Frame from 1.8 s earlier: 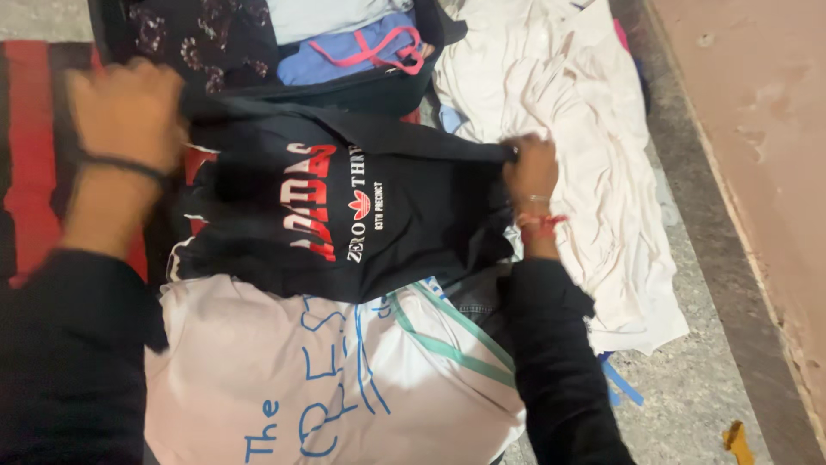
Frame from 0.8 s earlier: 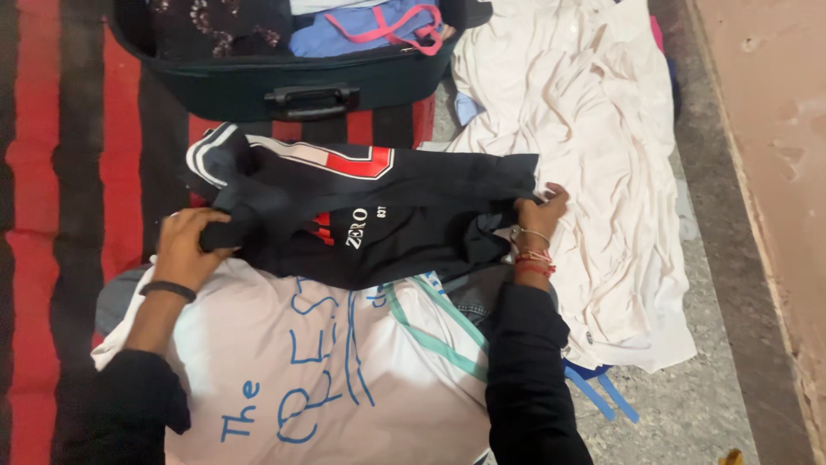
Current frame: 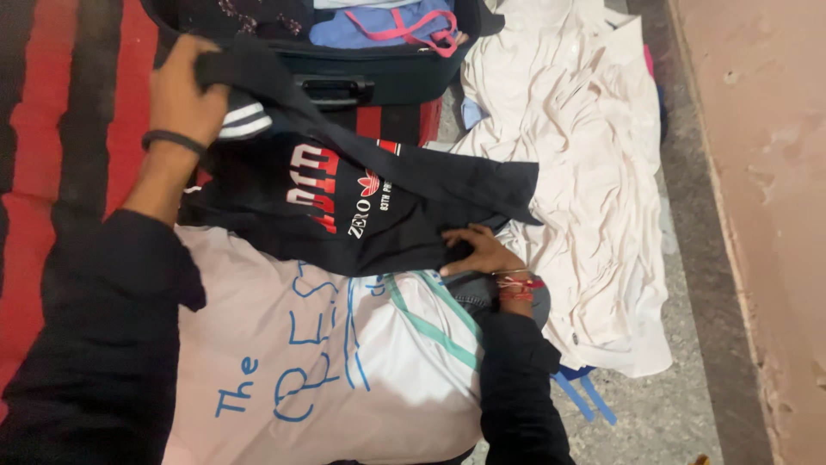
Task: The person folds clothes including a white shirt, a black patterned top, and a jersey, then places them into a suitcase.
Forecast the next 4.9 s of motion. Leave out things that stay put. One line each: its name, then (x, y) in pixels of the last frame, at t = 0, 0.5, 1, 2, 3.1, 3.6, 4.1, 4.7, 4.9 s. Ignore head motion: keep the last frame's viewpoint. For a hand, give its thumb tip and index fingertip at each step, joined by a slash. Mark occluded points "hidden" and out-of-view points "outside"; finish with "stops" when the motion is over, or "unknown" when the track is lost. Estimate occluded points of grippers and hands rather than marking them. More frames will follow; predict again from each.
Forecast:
black Adidas jersey: (361, 194) (358, 189) (373, 181) (354, 211) (358, 200) (355, 208) (366, 202) (336, 220) (328, 211)
left hand: (223, 92)/(223, 70) (334, 262)/(328, 233) (272, 194)/(272, 177) (122, 304)/(130, 275) (203, 207)/(195, 194) (221, 236)/(217, 231) (219, 209)/(202, 192) (123, 409)/(135, 388) (132, 409)/(142, 392)
right hand: (446, 273)/(443, 241) (464, 229)/(466, 230) (505, 231)/(509, 212) (554, 274)/(550, 259) (516, 222)/(532, 218) (349, 224)/(343, 202) (294, 202)/(293, 189) (283, 123)/(288, 118) (332, 36)/(339, 32)

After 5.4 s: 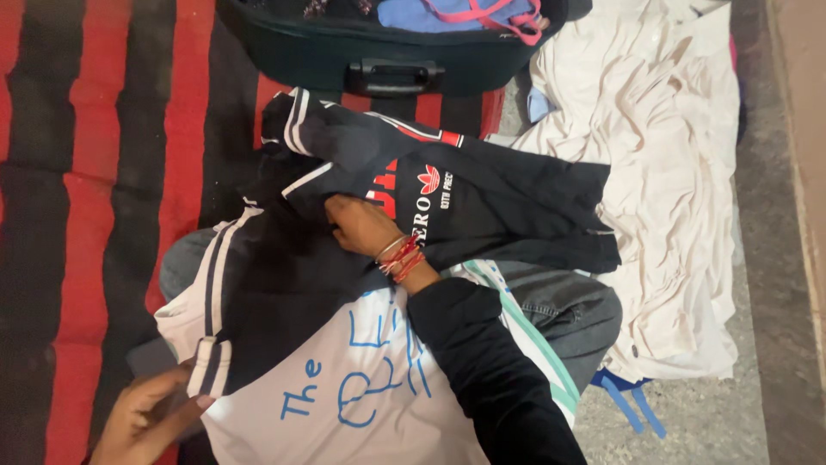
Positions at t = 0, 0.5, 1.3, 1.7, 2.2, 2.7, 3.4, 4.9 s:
black Adidas jersey: (407, 207) (403, 204) (392, 201) (395, 204) (405, 198) (406, 191) (405, 186) (366, 172)
left hand: (200, 405)/(208, 384) (213, 417)/(219, 375) (256, 408)/(257, 380) (187, 339)/(186, 308) (308, 227)/(291, 201) (322, 165)/(301, 131) (301, 175)/(253, 146) (395, 236)/(391, 208)
right hand: (337, 230)/(331, 215) (353, 218)/(342, 197) (279, 242)/(269, 199) (469, 273)/(462, 242) (560, 256)/(560, 225) (608, 219)/(618, 215) (569, 204)/(599, 210) (484, 185)/(491, 169)

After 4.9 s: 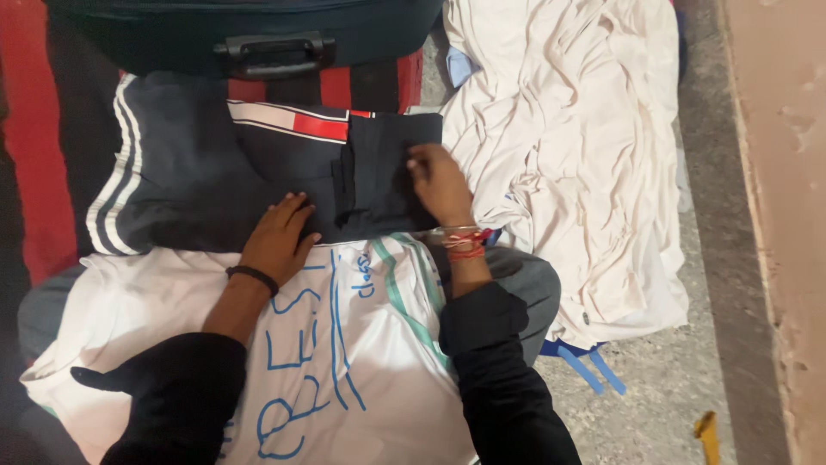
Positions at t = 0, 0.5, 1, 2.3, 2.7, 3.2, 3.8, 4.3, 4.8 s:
black Adidas jersey: (271, 172) (283, 170) (288, 172) (348, 154) (338, 149) (307, 168) (386, 109) (327, 158) (325, 159)
left hand: (318, 236)/(310, 205) (384, 176)/(334, 173) (340, 164)/(345, 153) (432, 170)/(429, 164) (339, 146)/(323, 126) (275, 200)/(223, 184) (350, 175)/(366, 141) (293, 215)/(266, 195) (266, 203)/(262, 204)
right hand: (405, 169)/(413, 150) (410, 175)/(443, 162) (404, 173)/(436, 137) (439, 145)/(450, 123) (397, 163)/(392, 123) (336, 232)/(323, 192) (441, 128)/(391, 127) (407, 138)/(418, 134) (393, 155)/(409, 158)

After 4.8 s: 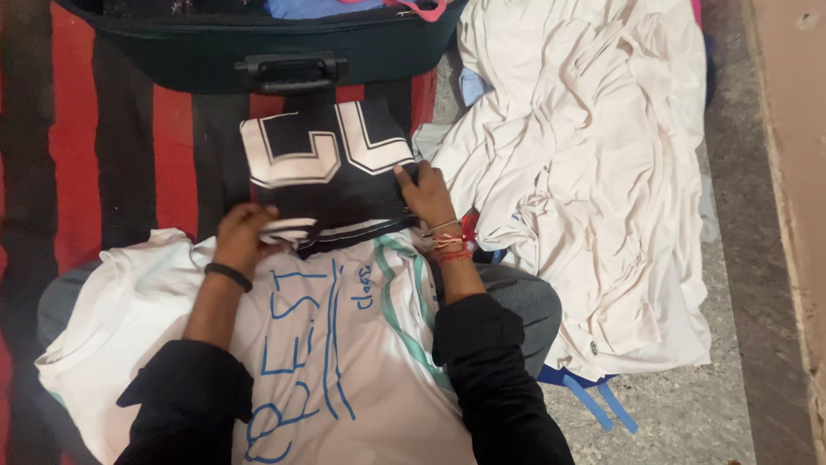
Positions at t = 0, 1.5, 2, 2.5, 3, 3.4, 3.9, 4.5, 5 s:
black Adidas jersey: (329, 171) (316, 184) (314, 177) (313, 165) (311, 164) (310, 165) (318, 188) (320, 189) (322, 200)
left hand: (269, 211)/(267, 212) (297, 234)/(282, 216) (327, 195)/(302, 154) (325, 197)/(286, 153) (328, 197)/(288, 151) (328, 195)/(288, 151) (331, 203)/(293, 159) (334, 202)/(295, 161) (328, 191)/(308, 160)
right hand: (395, 169)/(413, 173) (368, 210)/(375, 186) (328, 199)/(335, 155) (330, 196)/(344, 149) (334, 195)/(344, 149) (332, 194)/(343, 149) (333, 202)/(349, 160) (335, 202)/(350, 160) (330, 192)/(327, 164)

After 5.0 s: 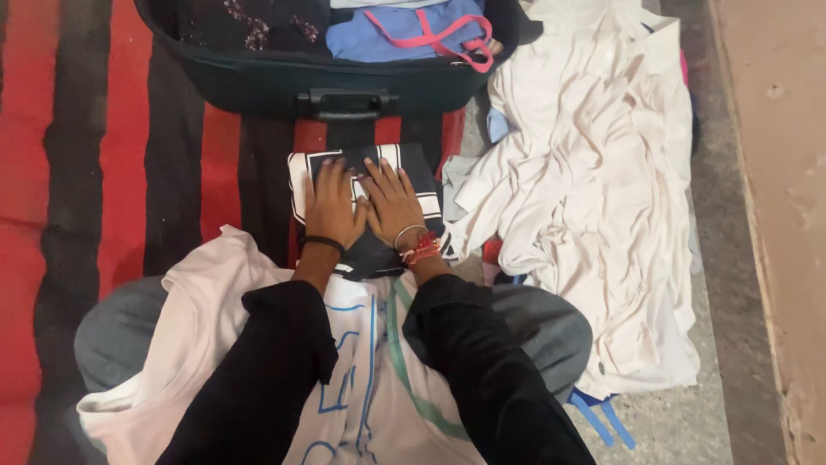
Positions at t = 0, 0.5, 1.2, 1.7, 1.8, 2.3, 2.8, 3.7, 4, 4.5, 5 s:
black Adidas jersey: (365, 207) (355, 172) (354, 237) (354, 237) (354, 237) (352, 192) (354, 189) (370, 205) (424, 184) outside outside
white T-shirt with blue lettering: (351, 375) (351, 375) (339, 375) (331, 360) (332, 348) stops
left hand: (365, 198)/(347, 166) (358, 170)/(340, 130) (166, 366)/(151, 366) (97, 375)/(37, 369) (111, 369)/(59, 357) (319, 224)/(284, 210) (322, 215)/(304, 231) (307, 205)/(325, 203) (341, 184)/(352, 177) (363, 9)/outside (383, 80)/(365, 31)
right hand: (366, 199)/(365, 171) (372, 167)/(400, 135) (546, 325)/(552, 307) (630, 344)/(642, 333) (623, 328)/(632, 311) (404, 217)/(440, 194) (399, 221)/(420, 195) (437, 204)/(432, 179) (516, 177)/(544, 109) (506, 14)/outside (439, 66)/(438, 22)

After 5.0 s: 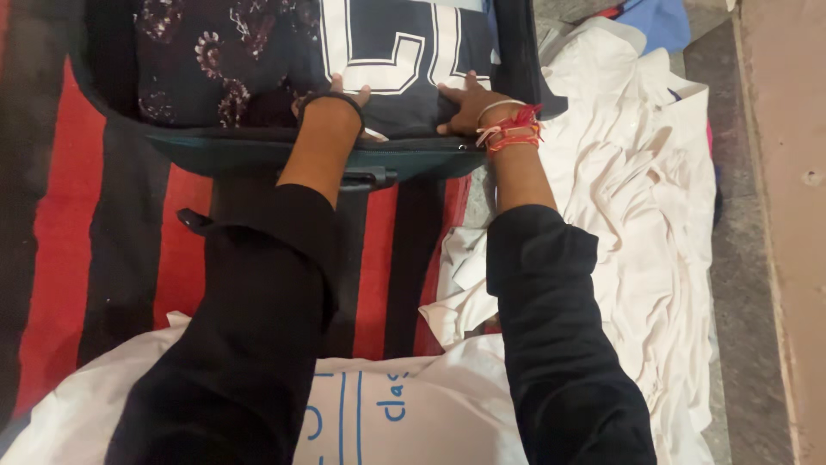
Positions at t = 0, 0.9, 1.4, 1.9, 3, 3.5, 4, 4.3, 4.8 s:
black Adidas jersey: (403, 67) (447, 129) (447, 129) (447, 129) (447, 129) (447, 129) hidden hidden hidden
plain white long-sleeved shirt: (607, 271) (604, 340) (596, 314) (596, 329) (562, 344) (520, 330) (423, 228) (348, 158) (352, 169)
left hand: (380, 141)/(364, 87) (364, 322)/(353, 286) (364, 407)/(357, 391) (367, 404)/(357, 389) (314, 329)/(348, 331) (317, 353)/(319, 320) (176, 120)/(122, 44) (266, 275)/(227, 229) (305, 280)/(273, 268)
right hand: (442, 133)/(443, 85) (485, 307)/(508, 275) (506, 267)/(532, 271) (524, 281)/(541, 268) (517, 264)/(589, 232) (588, 280)/(591, 257) (698, 179)/(736, 118) (443, 303)/(470, 256) (428, 305)/(437, 285)

